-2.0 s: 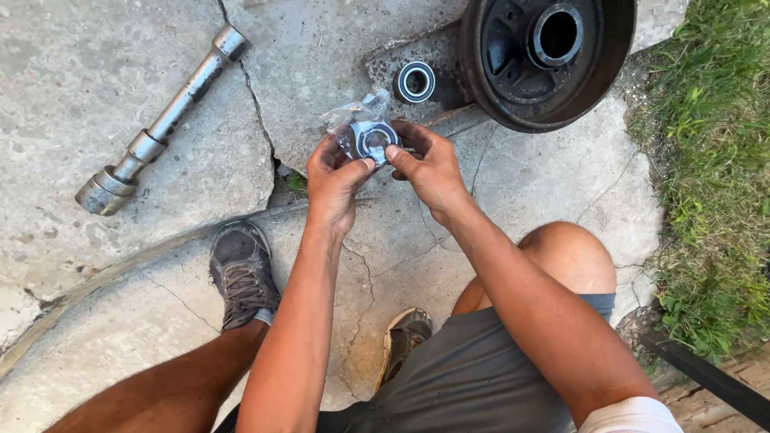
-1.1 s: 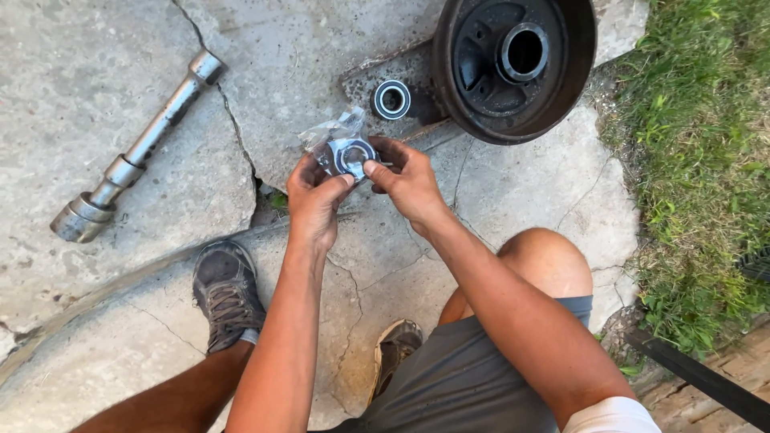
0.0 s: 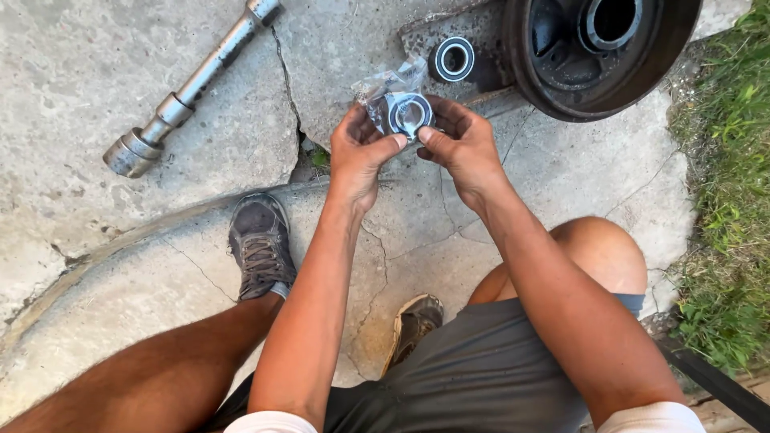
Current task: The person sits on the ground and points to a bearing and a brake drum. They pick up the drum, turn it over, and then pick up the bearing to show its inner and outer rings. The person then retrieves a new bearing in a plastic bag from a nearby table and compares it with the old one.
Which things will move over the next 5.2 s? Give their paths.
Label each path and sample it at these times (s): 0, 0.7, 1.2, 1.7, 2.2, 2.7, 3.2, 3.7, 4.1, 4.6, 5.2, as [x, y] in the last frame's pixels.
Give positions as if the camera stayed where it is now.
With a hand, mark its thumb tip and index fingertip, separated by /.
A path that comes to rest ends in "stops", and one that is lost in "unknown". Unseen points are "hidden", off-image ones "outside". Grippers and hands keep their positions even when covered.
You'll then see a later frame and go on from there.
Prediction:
bearing in clear plastic bag: [408, 113] [408, 112] [412, 111] [411, 112] [416, 112] [410, 128] stops
left hand: [410, 142]/[384, 101] [411, 143]/[388, 101] [410, 139]/[390, 101] [407, 137]/[390, 102] [407, 142]/[397, 89] [390, 135]/[377, 69] [392, 134]/[378, 67] [391, 132]/[378, 69] [392, 130]/[379, 68] [399, 133]/[381, 67] [396, 135]/[382, 70]
right hand: [417, 130]/[425, 101] [416, 128]/[425, 98] [414, 127]/[422, 96] [413, 127]/[424, 101] [404, 134]/[422, 111] [406, 128]/[419, 117] [409, 127]/[425, 116] stops

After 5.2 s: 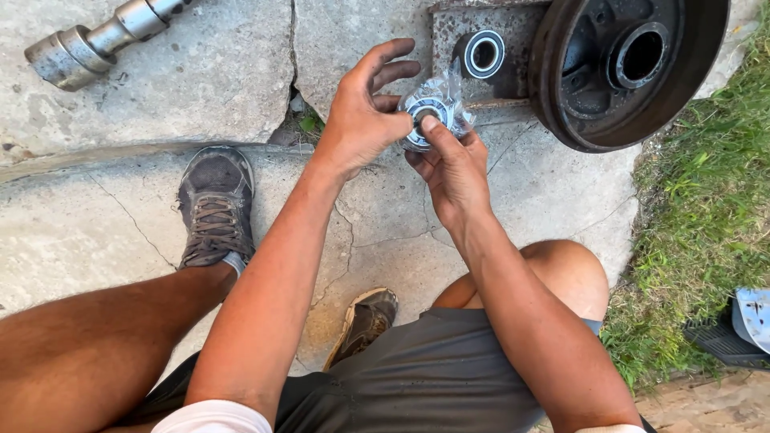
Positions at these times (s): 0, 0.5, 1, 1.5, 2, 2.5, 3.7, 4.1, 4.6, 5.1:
bearing in clear plastic bag: [430, 120] [429, 117] [428, 119] [426, 117] [421, 115] [420, 120] [406, 66] [419, 89] [408, 92] [419, 106]
left hand: [413, 122]/[415, 46] [416, 122]/[413, 45] [412, 123]/[413, 46] [410, 122]/[410, 46] [408, 115]/[403, 47] [403, 115]/[387, 57] [389, 91]/[346, 19] [404, 110]/[380, 54] [393, 115]/[370, 63] [414, 121]/[389, 63]
right hand: [426, 121]/[443, 112] [426, 120]/[444, 112] [423, 122]/[438, 112] [422, 125]/[439, 113] [416, 133]/[435, 111] [413, 141]/[432, 119] [403, 87]/[422, 62] [422, 106]/[440, 96] [411, 112]/[423, 93] [432, 95]/[432, 95]

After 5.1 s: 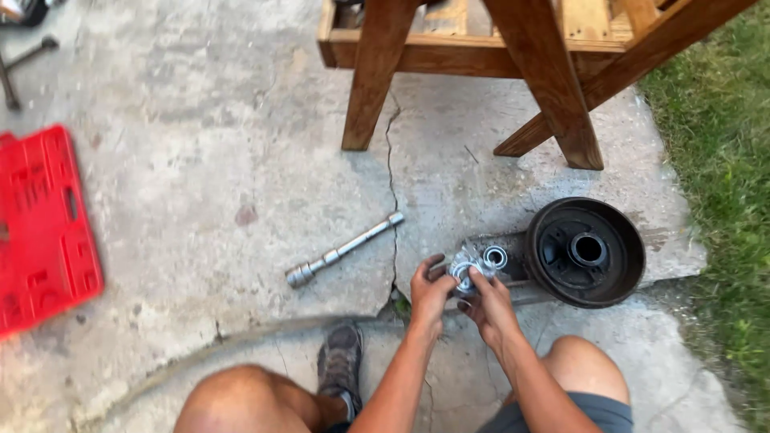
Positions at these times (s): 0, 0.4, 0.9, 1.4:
bearing in clear plastic bag: [464, 273] [465, 262] [459, 258] [469, 266]
right hand: [470, 266]/[473, 270] [468, 257]/[472, 261] [469, 258]/[478, 259] [485, 255]/[479, 258]

